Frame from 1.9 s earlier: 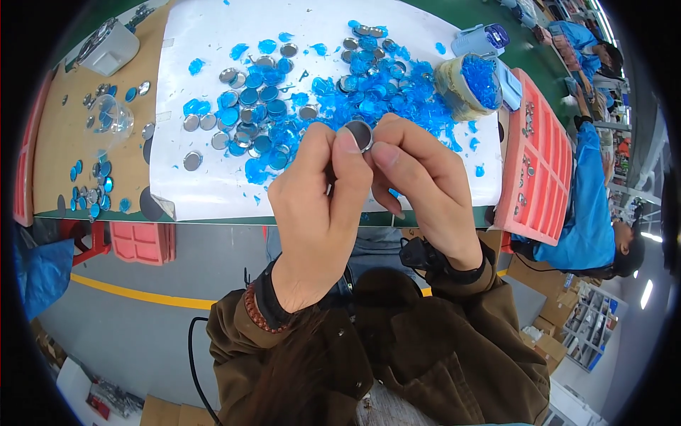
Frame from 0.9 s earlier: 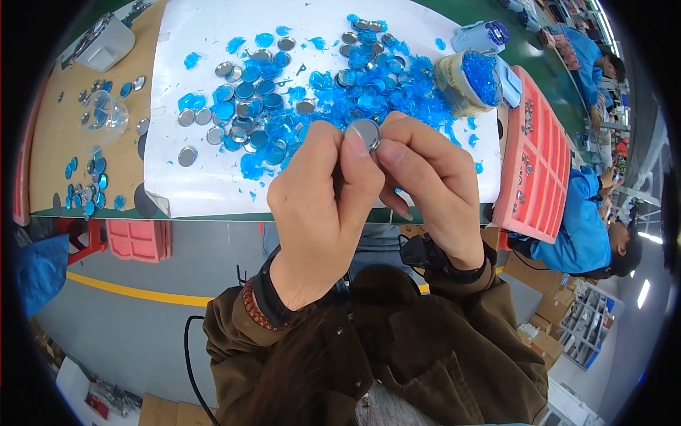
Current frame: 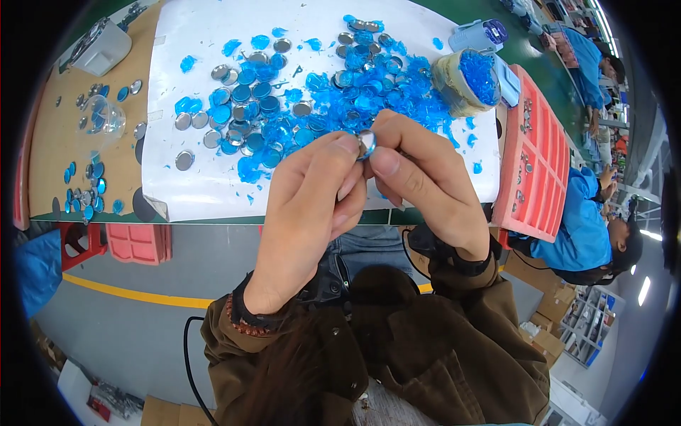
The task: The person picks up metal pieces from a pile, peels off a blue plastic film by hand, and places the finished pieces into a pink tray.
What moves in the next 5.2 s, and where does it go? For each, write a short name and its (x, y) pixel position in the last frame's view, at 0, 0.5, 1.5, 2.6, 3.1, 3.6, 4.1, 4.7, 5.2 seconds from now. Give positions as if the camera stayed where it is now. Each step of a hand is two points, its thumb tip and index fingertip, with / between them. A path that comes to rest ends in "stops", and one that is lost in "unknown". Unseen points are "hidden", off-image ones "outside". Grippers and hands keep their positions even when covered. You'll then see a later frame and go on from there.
round silver metal disc: (365, 144) (366, 148) (353, 140) (352, 148) (354, 155) (357, 162) (351, 164) (352, 163) (376, 146)
left hand: (344, 134)/(335, 189) (344, 133)/(327, 192) (344, 139)/(344, 174) (337, 139)/(312, 181) (348, 143)/(344, 176) (361, 175)/(341, 163) (354, 177)/(334, 170) (351, 159)/(347, 152) (352, 155)/(361, 138)
right hand: (382, 156)/(378, 170) (373, 156)/(375, 168) (374, 151)/(370, 178) (368, 153)/(373, 161) (370, 132)/(357, 146) (385, 150)/(375, 182) (370, 152)/(373, 179) (368, 172)/(398, 185) (385, 154)/(395, 177)

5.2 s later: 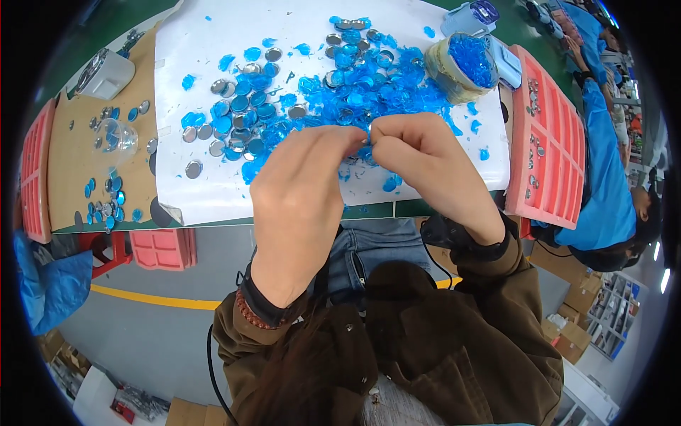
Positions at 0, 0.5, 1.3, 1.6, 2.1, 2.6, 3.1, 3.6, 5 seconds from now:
round silver metal disc: (365, 140) (367, 129) (359, 103) (328, 82) (367, 58) hidden hidden hidden hidden
scrap of blue plastic film: hidden hidden hidden hidden (398, 107) (437, 93) hidden hidden hidden
left hand: (342, 151)/(349, 133) (346, 139)/(349, 129) (346, 120)/(339, 111) (325, 97)/(317, 89) (361, 73)/(346, 64) (404, 115)/(404, 93) (311, 100)/(312, 78) (314, 130)/(307, 118) (316, 128)/(315, 120)
right hand: (374, 146)/(388, 169) (376, 150)/(390, 168) (372, 119)/(371, 118) (384, 109)/(392, 85) (401, 107)/(403, 84) (422, 85)/(395, 90) (408, 119)/(400, 112) (378, 122)/(369, 130) (345, 146)/(339, 143)

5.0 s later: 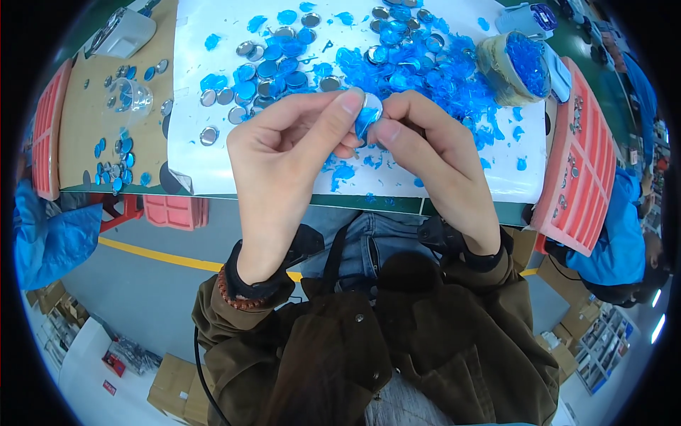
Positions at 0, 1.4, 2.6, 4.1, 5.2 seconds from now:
round metal disc with blue film: (368, 113) (370, 123) (371, 127) (369, 121) (344, 94)
left hand: (354, 109)/(353, 99) (347, 91)/(367, 138) (355, 96)/(352, 155) (367, 130)/(348, 133) (317, 85)/(334, 80)
right hand: (384, 134)/(377, 130) (398, 124)/(375, 140) (394, 139)/(393, 163) (397, 114)/(399, 159) (380, 113)/(389, 121)

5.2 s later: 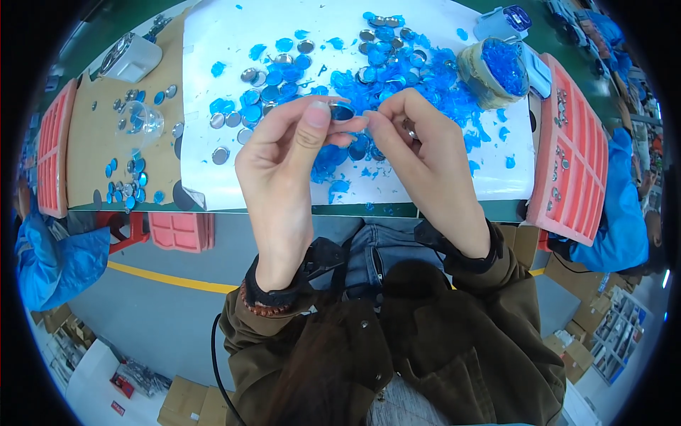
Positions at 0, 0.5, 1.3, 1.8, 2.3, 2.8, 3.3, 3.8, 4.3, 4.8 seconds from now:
round metal disc with blue film: (340, 112) (349, 136) (292, 108) (340, 118) (355, 132) (348, 138) (332, 124) (355, 164) (375, 170) (405, 152)
left hand: (317, 106)/(331, 100) (337, 127)/(342, 128) (273, 97)/(285, 100) (319, 114)/(319, 117) (348, 138)/(343, 130) (337, 145)/(334, 134) (320, 134)/(325, 120) (353, 164)/(345, 158) (361, 187)/(355, 187) (246, 144)/(249, 126)
right hand: (373, 126)/(381, 133) (375, 145)/(376, 128) (394, 147)/(397, 134) (361, 123)/(346, 139) (373, 133)/(361, 146) (371, 138)/(368, 161) (359, 156)/(351, 165) (372, 164)/(370, 162) (390, 157)/(387, 161) (411, 122)/(398, 151)

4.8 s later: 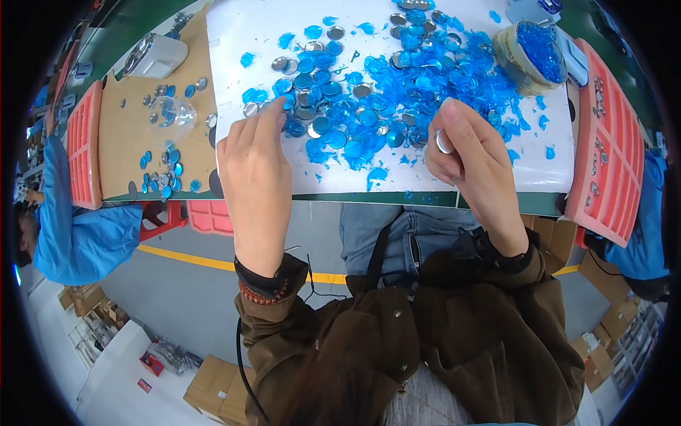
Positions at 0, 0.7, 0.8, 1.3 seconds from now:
round metal disc with blue film: (444, 141) (411, 137) (402, 133) (413, 120)
round metal disc with blue film: hidden hidden (290, 97) (389, 128)
left hand: (281, 132)/(284, 114) (285, 101)/(281, 90) (286, 97)/(282, 87) (379, 127)/(376, 110)
right hand: (449, 110)/(437, 139) (423, 111)/(410, 128) (422, 112)/(403, 124) (430, 123)/(414, 110)

